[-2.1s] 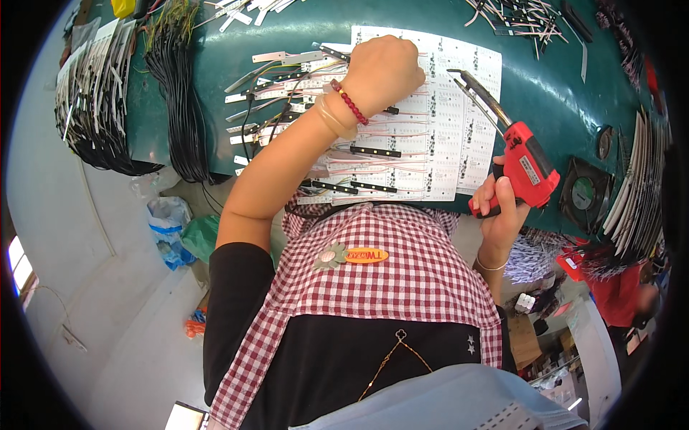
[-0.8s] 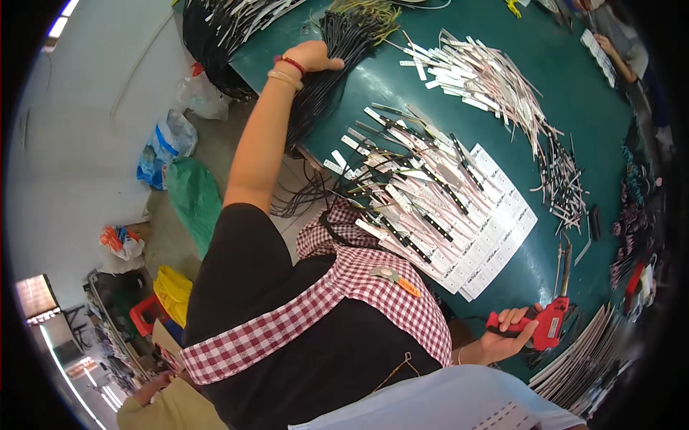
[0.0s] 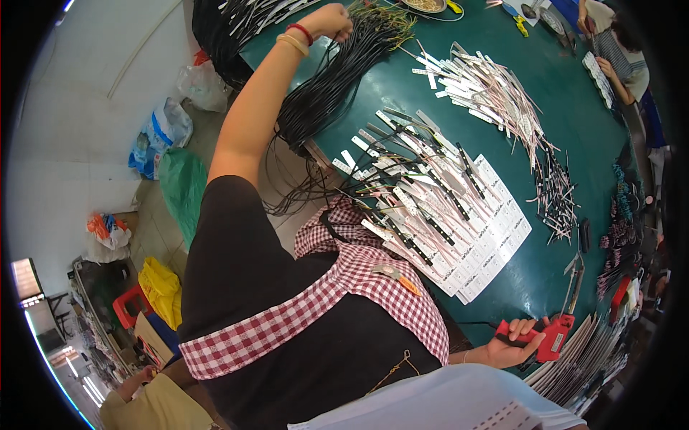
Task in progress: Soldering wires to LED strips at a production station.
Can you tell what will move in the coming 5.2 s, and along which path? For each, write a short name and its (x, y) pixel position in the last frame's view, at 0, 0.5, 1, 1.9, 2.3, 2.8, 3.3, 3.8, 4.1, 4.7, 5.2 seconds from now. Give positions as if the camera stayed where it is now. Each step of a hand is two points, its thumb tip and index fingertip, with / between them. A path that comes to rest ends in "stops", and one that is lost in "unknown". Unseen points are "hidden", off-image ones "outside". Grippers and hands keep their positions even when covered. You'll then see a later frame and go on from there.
red soldering gun: (554, 335) outside outside (537, 246) (543, 250) (538, 249) (538, 246) (520, 245) (527, 249) (515, 267) (504, 263)
black cable with yellow-green leads: (314, 95) (352, 90) (392, 151) (428, 161) (425, 166) (415, 166) (410, 170) (405, 170) (404, 169) (382, 162) (383, 160)
left hand: (356, 24)/(350, 29) (525, 5)/(515, 25) (496, 164)/(487, 165) (502, 212)/(497, 216) (495, 222)/(497, 221) (490, 227)/(493, 226) (496, 225)/(493, 224) (491, 230)/(491, 227) (487, 235)/(482, 235) (473, 177)/(467, 174) (472, 177)/(465, 176)

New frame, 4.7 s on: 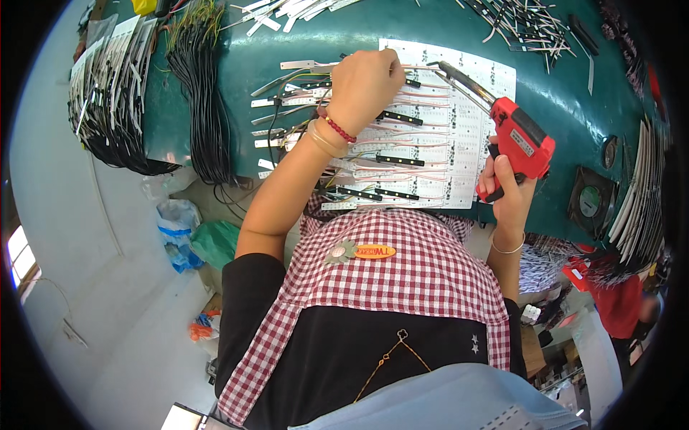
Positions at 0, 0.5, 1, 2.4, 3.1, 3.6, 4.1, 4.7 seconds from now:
red soldering gun: (519, 140) (503, 141) (500, 140) (502, 145) (499, 147) (523, 141) (530, 156) (564, 169)
black cable with yellow-green leads: (301, 134) (301, 135) (300, 138) (299, 140) (299, 139) (300, 136) (308, 105) (308, 105)
left hand: (396, 69)/(389, 70) (395, 70)/(387, 74) (392, 70)/(385, 73) (393, 72)/(386, 76) (396, 70)/(386, 73) (397, 70)/(387, 72) (357, 32)/(337, 26) (194, 54)/(186, 61)
right hand: (497, 156)/(493, 138) (484, 157)/(483, 145) (482, 156)/(480, 149) (481, 162)/(479, 153) (476, 164)/(475, 156) (508, 158)/(497, 136) (520, 167)/(507, 146) (554, 177)/(540, 153)

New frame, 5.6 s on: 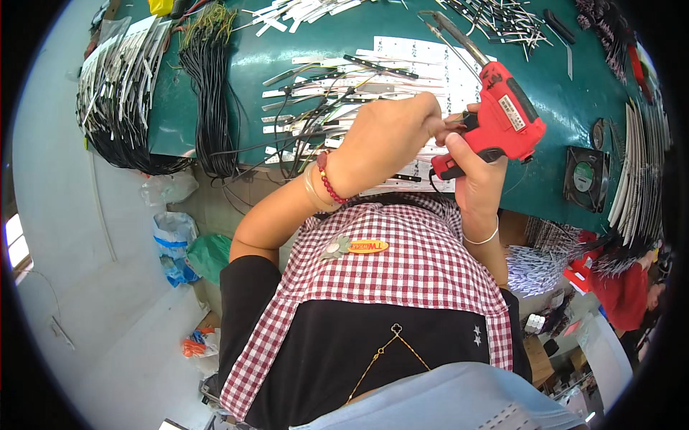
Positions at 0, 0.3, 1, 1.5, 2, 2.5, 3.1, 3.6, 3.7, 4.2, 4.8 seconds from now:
red soldering gun: (504, 116) (509, 130) (472, 149) (496, 146) (531, 166) (515, 169) (496, 176) (499, 175) (496, 175) (495, 175) (491, 179)
black cable with yellow-green leads: (289, 142) (286, 135) (292, 178) (293, 176) (307, 156) (304, 155) stops
left hand: (431, 123)/(428, 119) (434, 141)/(435, 141) (426, 168)/(424, 166) (423, 144)/(423, 141) (408, 105)/(405, 103) (398, 108)/(393, 108) (396, 104)/(391, 107) stops
right hand: (452, 136)/(469, 107) (453, 148)/(471, 123) (439, 167)/(444, 162) (457, 158)/(470, 139) (498, 175)/(507, 157) (493, 181)/(493, 164) (475, 190)/(475, 178) (476, 189)/(476, 182) (475, 189)/(475, 183) (472, 190)/(469, 191) (467, 196)/(470, 186)

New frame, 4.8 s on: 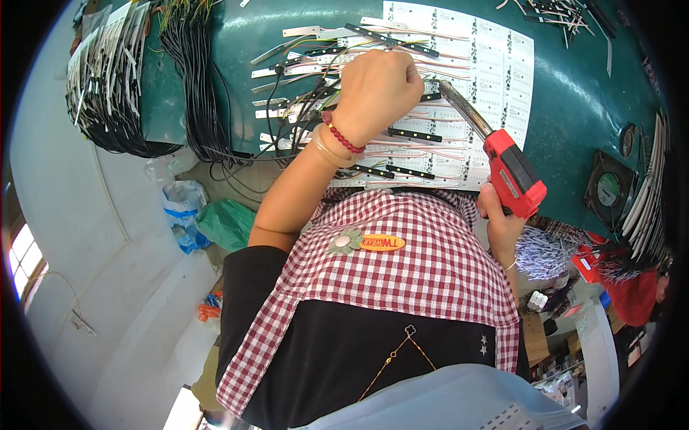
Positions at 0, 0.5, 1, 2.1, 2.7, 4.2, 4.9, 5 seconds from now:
red soldering gun: (511, 172) (513, 172) (530, 177) (517, 172) (518, 175) (562, 181) (540, 167) (540, 166)
black cable with yellow-green leads: (300, 137) (300, 137) (301, 138) (298, 137) (298, 136) (320, 124) stops
black cable with yellow-green leads: hidden hidden hidden hidden hidden (207, 103) (295, 159) (297, 158)
left hand: (409, 73)/(403, 76) (409, 74)/(403, 79) (410, 74)/(404, 77) (408, 75)/(401, 78) (409, 78)/(400, 82) (171, 43)/(170, 51) (467, 159)/(471, 153) (467, 160)/(471, 154)
right hand: (484, 187)/(488, 176) (484, 188)/(490, 172) (503, 188)/(506, 164) (489, 187)/(490, 172) (492, 190)/(495, 169) (539, 183)/(541, 160) (486, 165)/(508, 140) (487, 165)/(510, 140)

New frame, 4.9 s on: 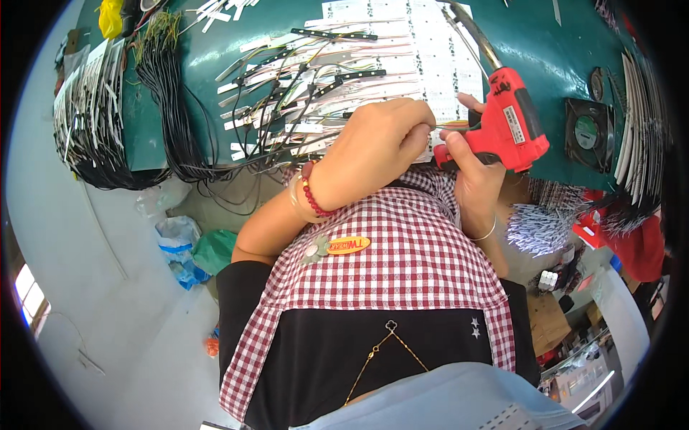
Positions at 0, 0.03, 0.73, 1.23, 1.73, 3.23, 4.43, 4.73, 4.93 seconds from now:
red soldering gun: (508, 123) (507, 121) (504, 139) (494, 132) (520, 132) (486, 168) stops
left hand: (430, 129)/(433, 123) (430, 130)/(433, 124) (426, 151)/(423, 148) (413, 158)/(413, 154) (388, 115)/(379, 116) (361, 108)/(356, 108) stops
right hand: (452, 133)/(470, 105) (453, 133)/(471, 105) (444, 142)/(468, 117) (438, 150)/(454, 121) (473, 140)/(490, 117) (463, 186)/(464, 173) stops

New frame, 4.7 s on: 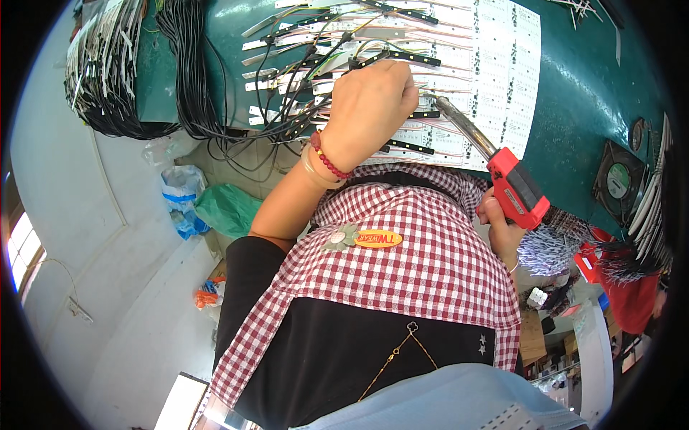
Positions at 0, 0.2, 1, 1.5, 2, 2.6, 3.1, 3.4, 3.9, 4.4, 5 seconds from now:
red soldering gun: (516, 188) (520, 187) (520, 188) (547, 186) (531, 180) (535, 186) (558, 182) (569, 182) (586, 183) (561, 158) (541, 175)
black cable with yellow-green leads: hidden hidden hidden hidden hidden hidden hidden (210, 74) (158, 123) (288, 141) (299, 145)
left hand: (408, 89)/(401, 88) (407, 89)/(401, 88) (407, 89)/(400, 89) (412, 93)/(409, 91) (410, 95)/(405, 94) (410, 95)/(406, 93) (186, 24)/(174, 37) (185, 12)/(173, 23) outside (472, 130)/(469, 126) (470, 153)/(465, 148)
right hand: (487, 199)/(490, 184) (490, 198)/(494, 181) (488, 199)/(493, 180) (521, 198)/(520, 172) (506, 193)/(507, 177) (510, 195)/(511, 174) (536, 191)/(535, 167) (550, 187)/(546, 166) (568, 188)/(563, 159) (507, 160)/(528, 126) (479, 171)/(512, 142)

